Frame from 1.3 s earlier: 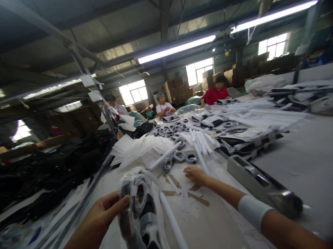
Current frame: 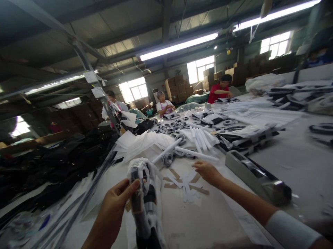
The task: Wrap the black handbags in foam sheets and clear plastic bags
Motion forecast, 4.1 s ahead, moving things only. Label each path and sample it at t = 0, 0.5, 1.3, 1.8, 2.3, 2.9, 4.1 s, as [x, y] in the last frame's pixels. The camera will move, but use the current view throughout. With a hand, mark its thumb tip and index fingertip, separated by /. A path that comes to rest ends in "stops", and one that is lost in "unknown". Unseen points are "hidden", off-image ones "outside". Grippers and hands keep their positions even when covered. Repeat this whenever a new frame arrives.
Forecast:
black handbag with wrapped handles: [147, 207] [154, 202] [174, 216] [187, 222] [208, 232] [214, 241] [211, 217]
brown cardboard strip: hidden [180, 181] [189, 172] [180, 191] [199, 199] [186, 196] [196, 211]
left hand: [140, 178]/[142, 177] [145, 170]/[146, 171] [164, 187]/[163, 183] [182, 199]/[178, 190] [203, 208]/[202, 190] [211, 210]/[161, 171] [205, 223]/[198, 207]
right hand: [197, 170]/[190, 167] [186, 190]/[185, 188] [195, 174]/[193, 176] [184, 194]/[183, 197] [208, 205]/[194, 206] [217, 214]/[190, 202] [211, 219]/[195, 210]

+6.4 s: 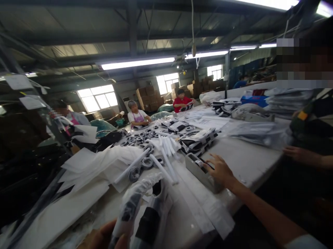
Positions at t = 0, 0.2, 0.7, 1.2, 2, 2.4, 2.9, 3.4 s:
black handbag with wrapped handles: hidden hidden hidden [132, 230] [126, 245] [128, 236] [131, 233] [136, 226]
brown cardboard strip: hidden hidden hidden [116, 226] [124, 223] [128, 223] [127, 228] [129, 222]
piece of clear tape: hidden hidden [215, 169] [219, 180] [125, 228] [130, 223] [128, 227] [130, 222]
right hand: [201, 165]/[202, 165] [208, 167]/[212, 172] [218, 169]/[215, 171] [219, 180]/[219, 182] [124, 234]/[135, 238] [136, 228]/[129, 227] [133, 229]/[128, 226] [140, 217]/[138, 206]

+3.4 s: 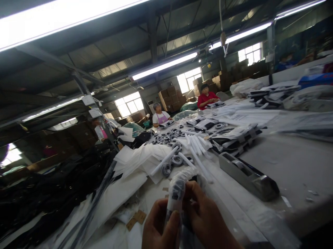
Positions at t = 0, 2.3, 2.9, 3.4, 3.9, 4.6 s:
black handbag with wrapped handles: [182, 207] [188, 212] stops
hang tag with string: hidden [122, 215] [111, 233] outside outside outside
left hand: [179, 209]/[177, 207] [119, 201]/[118, 202] [109, 191]/[109, 193] [146, 237]/[145, 230] [169, 217]/[167, 215] [177, 228]/[176, 226]

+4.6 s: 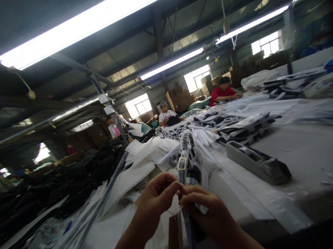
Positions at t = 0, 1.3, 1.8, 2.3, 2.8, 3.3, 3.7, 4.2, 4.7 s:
hang tag with string: [175, 228] [200, 209] [203, 213] [226, 193] [201, 185] [198, 179] [188, 172] [176, 168] [180, 173]
left hand: [178, 182]/[177, 184] [184, 177]/[185, 179] [190, 175]/[191, 177] [170, 165]/[171, 167] [191, 181]/[190, 175] [169, 177]/[167, 167] [177, 177]/[171, 162] [175, 172]/[163, 156] [177, 173]/[180, 159]
right hand: [183, 203]/[180, 206] [194, 218]/[185, 200] [202, 209]/[192, 190] [203, 173]/[206, 181] [183, 173]/[187, 179] [195, 173]/[189, 174] [187, 175]/[182, 174] [183, 174]/[175, 178] [178, 181]/[177, 186]

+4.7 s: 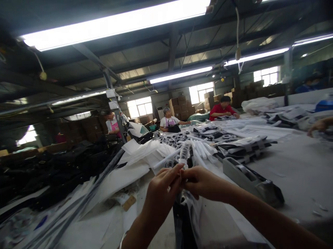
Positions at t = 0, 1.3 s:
hang tag with string: [182, 178] [169, 213]
left hand: [179, 178]/[185, 164] [161, 210]/[150, 198]
right hand: [180, 186]/[177, 191] [182, 183]/[169, 180]

